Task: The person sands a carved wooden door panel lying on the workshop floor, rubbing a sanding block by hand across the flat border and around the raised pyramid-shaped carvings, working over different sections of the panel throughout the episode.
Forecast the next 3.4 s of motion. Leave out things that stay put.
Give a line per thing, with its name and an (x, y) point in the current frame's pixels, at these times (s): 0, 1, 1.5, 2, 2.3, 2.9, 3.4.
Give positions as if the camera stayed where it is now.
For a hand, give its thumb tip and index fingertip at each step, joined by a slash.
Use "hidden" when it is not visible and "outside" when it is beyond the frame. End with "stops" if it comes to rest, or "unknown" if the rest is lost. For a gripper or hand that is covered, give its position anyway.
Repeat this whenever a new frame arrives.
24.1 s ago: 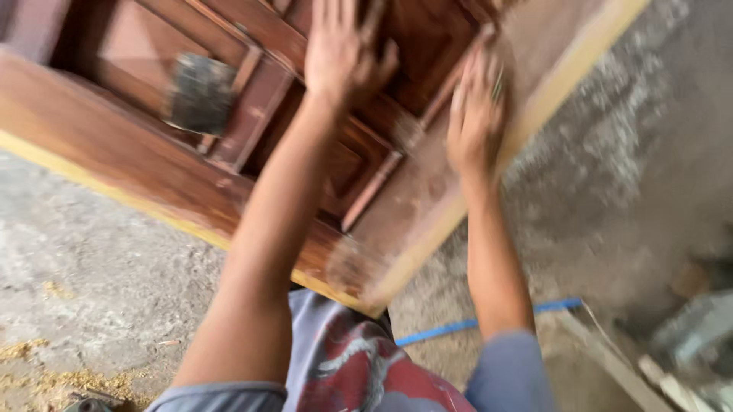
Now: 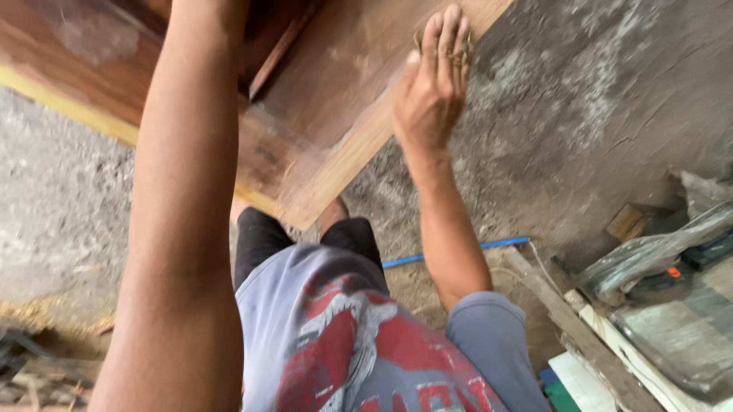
small piece of sandpaper: (447, 48) outside outside (446, 37) outside (465, 28) outside
right hand: (400, 77)/(421, 41) (427, 19)/outside outside (431, 23)/outside outside (449, 18)/outside outside

